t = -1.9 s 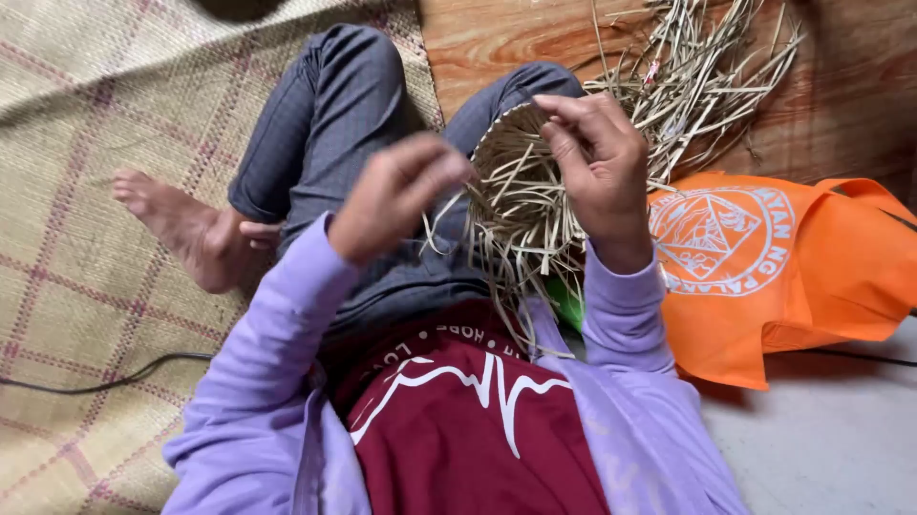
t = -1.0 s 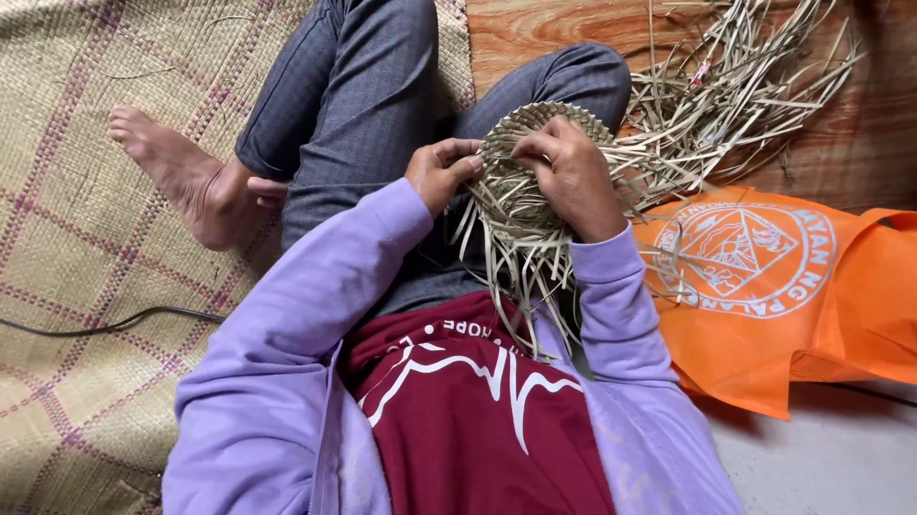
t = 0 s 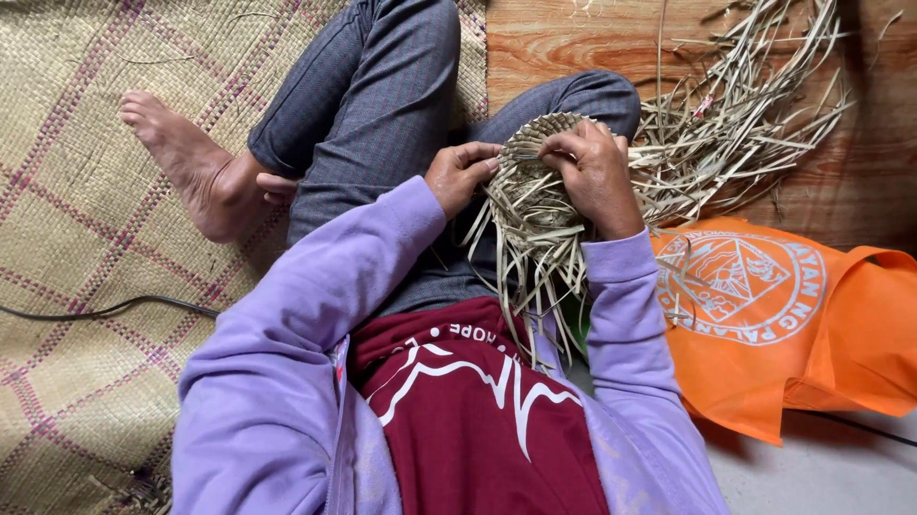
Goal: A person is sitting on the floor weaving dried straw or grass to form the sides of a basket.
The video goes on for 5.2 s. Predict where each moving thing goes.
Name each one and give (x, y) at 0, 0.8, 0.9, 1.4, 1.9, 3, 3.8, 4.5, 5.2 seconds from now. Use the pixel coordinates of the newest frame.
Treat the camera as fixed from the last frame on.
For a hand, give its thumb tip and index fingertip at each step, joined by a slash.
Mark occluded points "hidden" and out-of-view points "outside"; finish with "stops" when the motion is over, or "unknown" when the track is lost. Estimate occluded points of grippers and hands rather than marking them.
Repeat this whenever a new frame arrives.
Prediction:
partly woven straw basket: (552, 179) (557, 178) (557, 179) (561, 176) (568, 175) (573, 178) (581, 153) (547, 136) (565, 131)
small wooden weaving pick: (635, 150) (631, 144) (633, 144) (633, 136) (630, 144) hidden (609, 133) (563, 94) (585, 101)
left hand: (499, 164)/(505, 150) (506, 162)/(515, 144) (507, 164)/(518, 144) (500, 164)/(516, 150) (516, 164)/(522, 138) (510, 161)/(519, 159) (529, 175)/(484, 91) (484, 168)/(473, 133) (500, 174)/(497, 138)
right hand: (541, 159)/(543, 157) (542, 152)/(534, 149) (545, 152)/(536, 148) (543, 157)/(538, 152) (537, 155)/(540, 148) (549, 158)/(548, 151) (532, 164)/(537, 146) (674, 214)/(677, 189) (499, 236)/(494, 138)

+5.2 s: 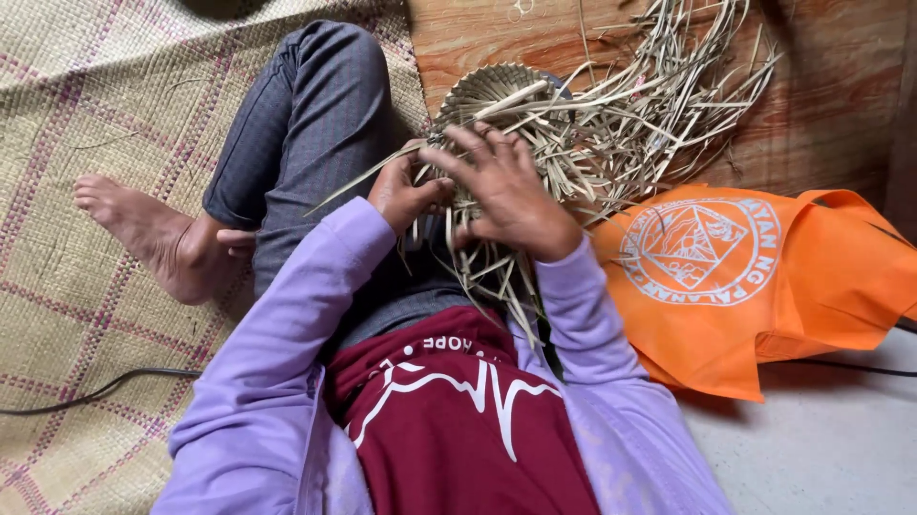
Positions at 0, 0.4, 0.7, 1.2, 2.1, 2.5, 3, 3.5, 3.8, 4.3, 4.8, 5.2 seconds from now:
partly woven straw basket: (499, 132) (505, 157) (518, 157) (506, 153) (515, 179) (503, 192) (496, 188) stops
small wooden weaving pick: (510, 100) (527, 128) (539, 128) (531, 123) (535, 151) hidden hidden hidden hidden hidden hidden hidden
left hand: (449, 183)/(441, 150) (449, 192)/(444, 151) (418, 173)/(402, 127) (540, 234)/(548, 148) (549, 219)/(564, 198) (545, 234)/(547, 222) (515, 251)/(517, 246) (448, 186)/(440, 170) (404, 200)/(395, 195) (435, 176)/(436, 173) (444, 188)/(441, 180) (443, 187)/(436, 179)
right hand: (454, 242)/(427, 150) (537, 196)/(554, 190) (555, 200)/(569, 195) (545, 194)/(559, 188) (314, 272)/(297, 253) (499, 123)/(497, 119) (482, 132)/(492, 130) (468, 176)/(478, 164) stops

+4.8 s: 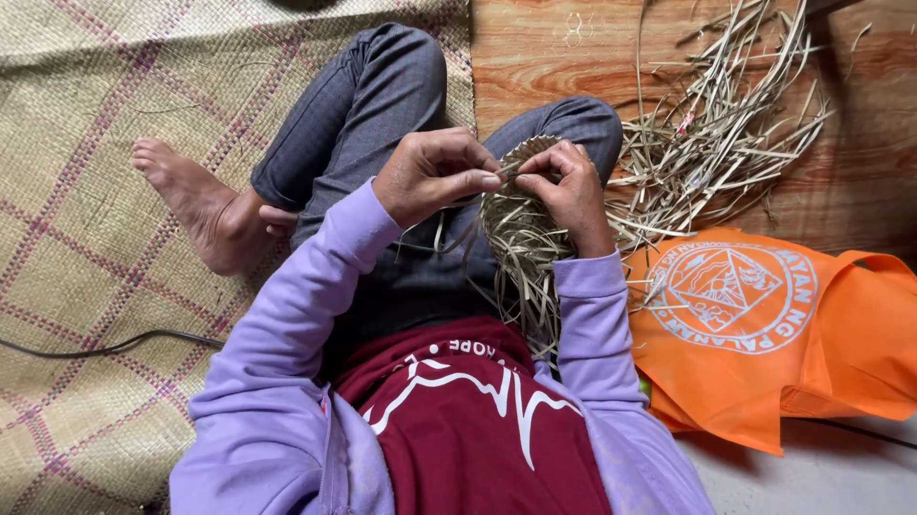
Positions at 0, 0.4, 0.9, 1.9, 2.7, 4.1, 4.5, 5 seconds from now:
right hand: (514, 180)/(523, 171) (512, 181)/(520, 174) (509, 181)/(515, 176) (513, 184)/(520, 180) (508, 183)/(515, 176) (602, 140)/(599, 118) (518, 180)/(531, 176) (528, 186)/(537, 170)

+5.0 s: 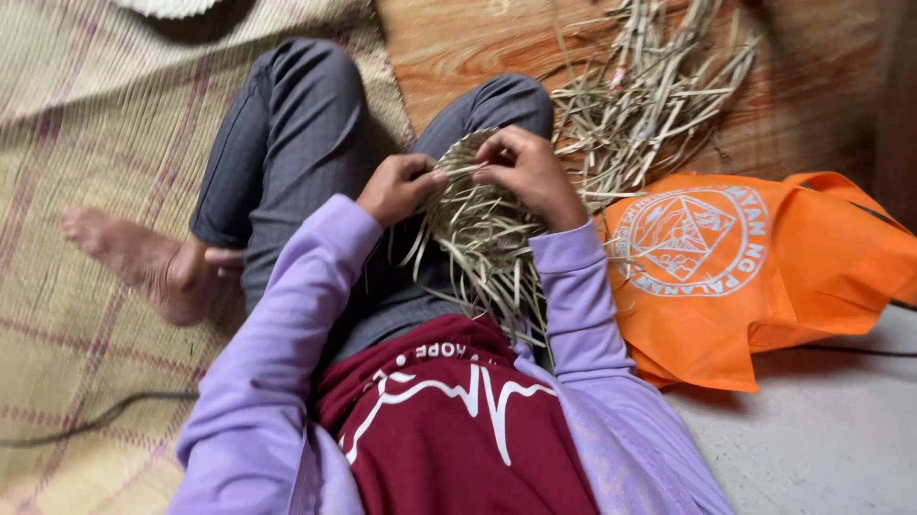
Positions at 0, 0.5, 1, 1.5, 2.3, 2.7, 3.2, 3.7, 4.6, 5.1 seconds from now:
partly woven straw basket: (487, 197) (483, 194) (480, 197) (488, 195) (492, 194) (493, 193) (491, 195) (504, 186) (495, 195) (495, 193)
left hand: (445, 181)/(441, 182) (459, 196)/(436, 169) (445, 176)/(433, 175) (451, 180)/(435, 175) (448, 178)/(438, 178) (448, 178)/(438, 178) (449, 177)/(442, 177) (443, 174)/(442, 176) (466, 198)/(462, 174) (459, 188)/(455, 169)
right hand: (475, 180)/(481, 162) (460, 172)/(470, 165) (468, 174)/(478, 171) (505, 170)/(512, 168) (524, 164)/(528, 163) (527, 162)/(533, 162) (527, 155)/(534, 151) (547, 137)/(560, 114) (481, 174)/(475, 175) (484, 167)/(477, 168)

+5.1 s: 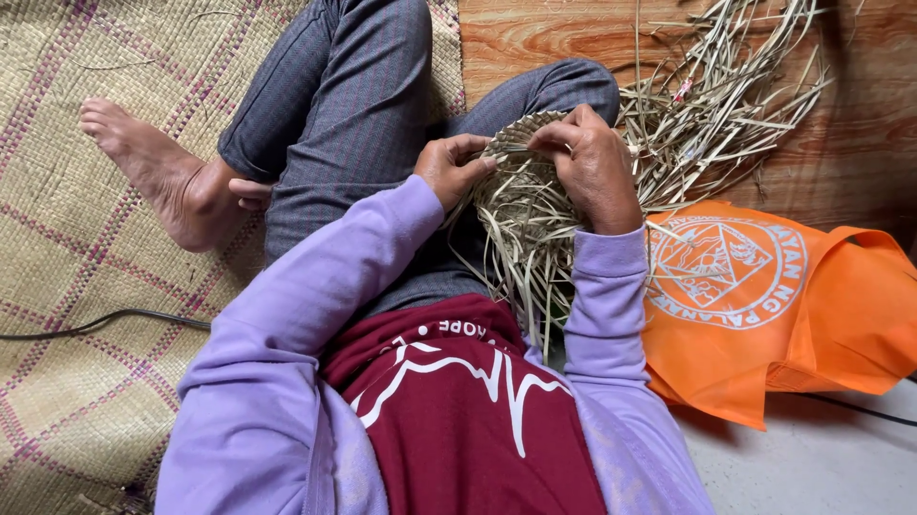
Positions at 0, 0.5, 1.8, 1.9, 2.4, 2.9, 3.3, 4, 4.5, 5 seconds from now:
left hand: (503, 166)/(502, 146) (503, 167)/(502, 146) (451, 170)/(439, 172) (453, 192)/(447, 212) (491, 150)/(497, 147) (507, 146)/(505, 136) (487, 153)/(478, 150) (484, 151)/(481, 145) (489, 147)/(486, 139) (491, 147)/(492, 130)
right hand: (540, 149)/(533, 149) (531, 146)/(529, 149) (527, 149)/(519, 142) (528, 150)/(520, 141) (532, 153)/(526, 141) (535, 148)/(529, 137) (527, 141)/(524, 134) stops

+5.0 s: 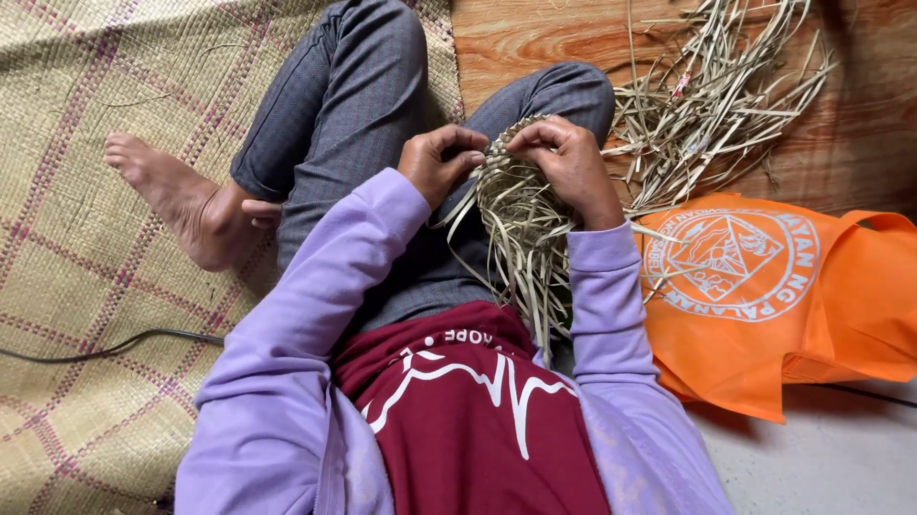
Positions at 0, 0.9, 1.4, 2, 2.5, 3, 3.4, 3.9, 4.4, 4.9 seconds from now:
small wooden weaving pick: hidden (604, 153) (613, 154) (641, 162) hidden hidden hidden hidden hidden hidden
left hand: (487, 162)/(487, 146) (485, 169)/(484, 164) (481, 167)/(481, 164) (495, 164)/(482, 153) (487, 167)/(481, 159) (500, 160)/(486, 152) (496, 155)/(485, 150) (496, 157)/(485, 152) (495, 154)/(485, 151) (505, 171)/(487, 136)
right hand: (516, 156)/(510, 148) (505, 164)/(507, 158) (520, 161)/(509, 159) (548, 161)/(528, 155) (569, 137)/(571, 147) (515, 158)/(526, 153) (525, 166)/(537, 160) (539, 169)/(551, 163) (539, 170)/(552, 163) (600, 136)/(592, 114)

